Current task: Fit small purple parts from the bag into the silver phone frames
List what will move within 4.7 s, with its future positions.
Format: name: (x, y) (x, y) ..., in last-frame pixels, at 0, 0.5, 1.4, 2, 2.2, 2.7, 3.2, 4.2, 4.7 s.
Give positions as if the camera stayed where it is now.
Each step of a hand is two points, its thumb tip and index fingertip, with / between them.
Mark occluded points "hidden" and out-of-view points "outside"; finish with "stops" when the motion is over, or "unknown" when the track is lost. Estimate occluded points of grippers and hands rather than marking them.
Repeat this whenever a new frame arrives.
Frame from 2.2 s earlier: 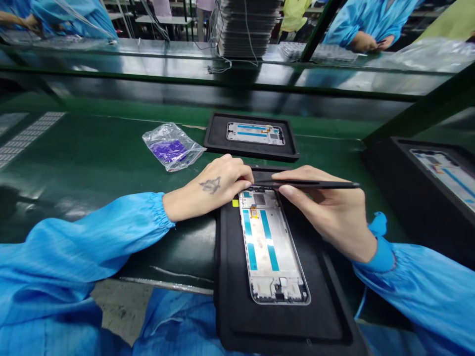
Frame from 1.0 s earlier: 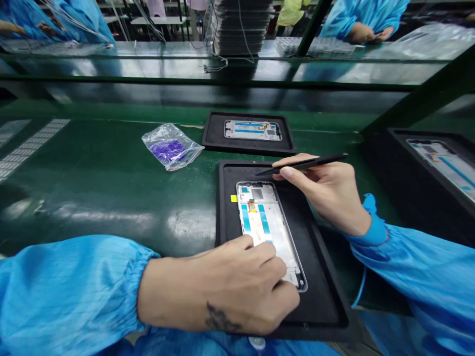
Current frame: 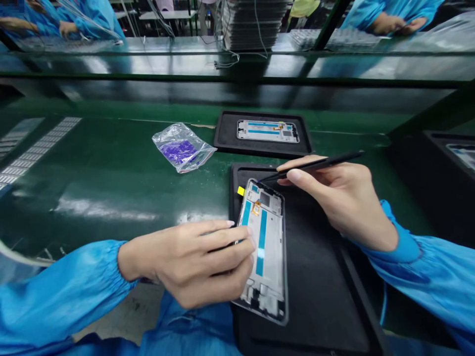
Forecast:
black tweezers: (312, 166) (305, 173) (301, 193) (301, 174) (301, 174) (301, 177) (297, 179) (354, 262) (308, 269)
silver phone frame: (261, 247) (283, 244) hidden (287, 240) (285, 242) (289, 245) (291, 259) hidden hidden
left hand: (238, 274)/(247, 264) (249, 268)/(252, 270) (267, 268)/(265, 270) (267, 268)/(264, 270) (269, 274)/(261, 272) (265, 270)/(262, 271) (259, 279)/(257, 277) (297, 289)/(301, 266) (271, 307)/(264, 282)
right hand: (284, 170)/(279, 176) (279, 176)/(275, 184) (280, 193)/(271, 183) (277, 176)/(271, 179) (277, 176)/(272, 178) (279, 180)/(275, 191) (277, 181)/(271, 189) (346, 321)/(316, 283) (313, 303)/(288, 283)

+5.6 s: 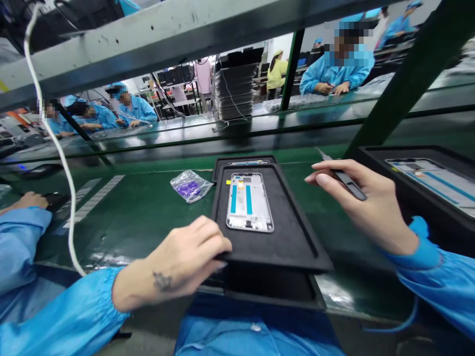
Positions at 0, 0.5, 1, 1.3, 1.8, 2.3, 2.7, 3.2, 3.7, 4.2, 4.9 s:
black tweezers: (341, 176) (329, 187) (279, 175) (226, 176) (218, 196) (228, 196) (228, 194) (270, 193) (279, 195) (263, 189) (258, 192)
silver phone frame: (249, 202) (204, 145) (191, 149) (170, 154) stops
black foam tray: (260, 216) (209, 148) (193, 151) (171, 156) stops
left hand: (220, 256)/(228, 251) (194, 158)/(194, 155) (180, 164)/(185, 160) (201, 187)/(201, 184) (200, 201)/(206, 201) (203, 199)/(205, 203) (204, 200)/(205, 203) (235, 209)/(233, 209) (242, 208)/(242, 206) (239, 206)/(241, 205) (240, 209)/(242, 209)
right hand: (314, 176)/(313, 169) (306, 187)/(305, 182) (265, 178)/(263, 173) (214, 180)/(216, 181) (209, 200)/(208, 199) (218, 201)/(217, 201) (218, 199)/(217, 198) (252, 196)/(253, 196) (265, 196)/(266, 205) (249, 191)/(249, 190) (245, 198)/(245, 203)

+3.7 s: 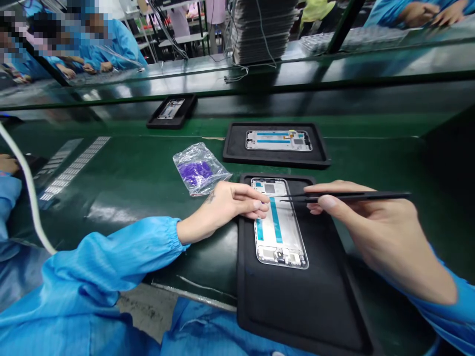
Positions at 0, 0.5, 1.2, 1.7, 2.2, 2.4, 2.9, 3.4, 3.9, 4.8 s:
black tweezers: (343, 197) (316, 184) (308, 189) (308, 189) (307, 191) (308, 192) (313, 191) (323, 170) (311, 184) (313, 199)
silver phone frame: (278, 223) (278, 223) (278, 223) (278, 223) (278, 223) (278, 223) (278, 223) (276, 221) (294, 262) (291, 258)
left hand: (270, 205)/(269, 200) (264, 200)/(267, 199) (266, 204)/(268, 204) (262, 201)/(274, 199) (262, 201)/(277, 196) (262, 201)/(278, 198) (263, 202)/(276, 190) (275, 260)/(266, 264) (290, 326)/(276, 335) (284, 315)/(275, 314)
right hand: (314, 193)/(311, 205) (290, 185)/(286, 180) (281, 194)/(278, 200) (282, 193)/(282, 200) (280, 197)/(278, 203) (279, 198)/(276, 200) (284, 196)/(281, 200) (296, 173)/(294, 174) (288, 188)/(285, 190) (291, 199)/(283, 193)

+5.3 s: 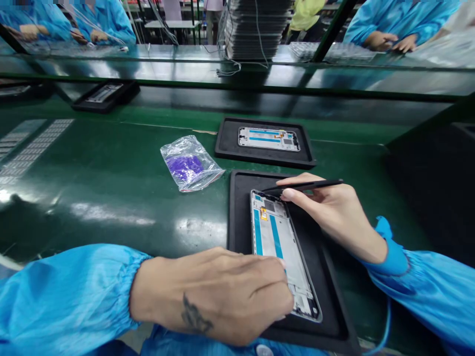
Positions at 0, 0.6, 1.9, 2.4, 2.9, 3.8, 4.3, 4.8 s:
black tweezers: (301, 186) (300, 184) (292, 186) (324, 168) (323, 179) (373, 175) (432, 184) (399, 179)
silver phone frame: (281, 253) (282, 253) (291, 252) (278, 245) (268, 238) (256, 207) (183, 101) (182, 99)
black foam tray: (284, 257) (284, 257) (284, 257) (284, 257) (288, 261) (272, 233) (187, 106) (185, 103)
left hand: (277, 310)/(267, 312) (275, 306)/(267, 307) (269, 292)/(269, 299) (270, 297)/(268, 295) (251, 270)/(247, 266) (240, 244)/(227, 199) (164, 92)/(167, 95) (174, 94)/(172, 97)
right hand: (282, 189)/(277, 188) (281, 186)/(278, 187) (276, 187)/(270, 192) (306, 164)/(298, 168) (301, 177)/(291, 174) (362, 166)/(342, 158) (411, 174)/(378, 169) (382, 170)/(356, 173)

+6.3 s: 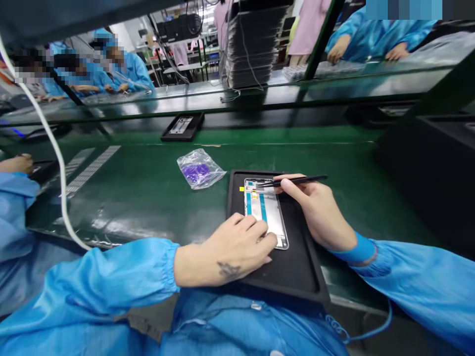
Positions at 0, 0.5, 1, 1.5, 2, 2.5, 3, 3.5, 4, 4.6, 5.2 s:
black tweezers: (291, 181) (288, 162) (213, 195) (213, 195) (213, 195) (213, 195) (229, 186) (305, 162) (285, 170) (279, 170) (278, 171)
silver phone frame: (265, 213) (266, 229) stops
left hand: (270, 254)/(265, 241) (227, 190)/(230, 194) (200, 179)/(211, 181) (209, 174)/(211, 180) (203, 177)/(209, 181) (209, 181)/(211, 183) (212, 174)/(213, 179) (253, 183)/(255, 181) (251, 187)/(252, 183) (251, 187)/(253, 186) (249, 189)/(255, 188)
right hand: (280, 178)/(276, 179) (276, 161)/(274, 166) (223, 189)/(217, 191) (223, 191)/(218, 193) (223, 191)/(218, 193) (223, 191)/(219, 195) (234, 180)/(215, 178) (285, 162)/(278, 166) (266, 174)/(268, 181) (263, 175)/(263, 177) (262, 178)/(264, 182)

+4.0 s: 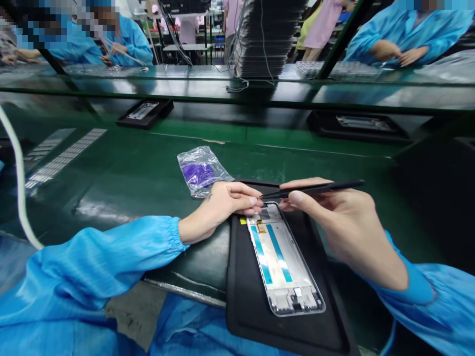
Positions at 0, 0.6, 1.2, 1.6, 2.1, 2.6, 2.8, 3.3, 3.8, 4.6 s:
black tweezers: (312, 189) (301, 186) (301, 188) (299, 188) (333, 175) (304, 187) (308, 182) (388, 180) (406, 184) (416, 189)
silver phone frame: (282, 259) (282, 259) (282, 259) (282, 259) (282, 259) (277, 251) (276, 251) (284, 264) (284, 264) (275, 250)
silver phone frame: (362, 123) (362, 123) (362, 123) (362, 123) (362, 123) (362, 123) (362, 123) (362, 123) (349, 116) (311, 158)
black foam tray: (358, 127) (358, 127) (358, 127) (358, 127) (358, 127) (358, 127) (358, 127) (326, 121) (321, 128) (298, 164)
left hand: (261, 200)/(261, 196) (259, 199)/(262, 198) (257, 202)/(264, 200) (258, 202)/(266, 200) (271, 223)/(276, 214) (282, 314)/(266, 308) (280, 313)/(262, 309) (272, 140)/(282, 131) (275, 135)/(280, 130) (280, 315)/(272, 302)
right hand: (285, 191)/(284, 197) (279, 189)/(277, 190) (278, 193)/(278, 197) (277, 194)/(275, 196) (300, 177)/(299, 178) (281, 190)/(286, 201) (288, 185)/(286, 189) (352, 180)/(340, 183) (370, 184)/(352, 186) (367, 188)/(357, 185)

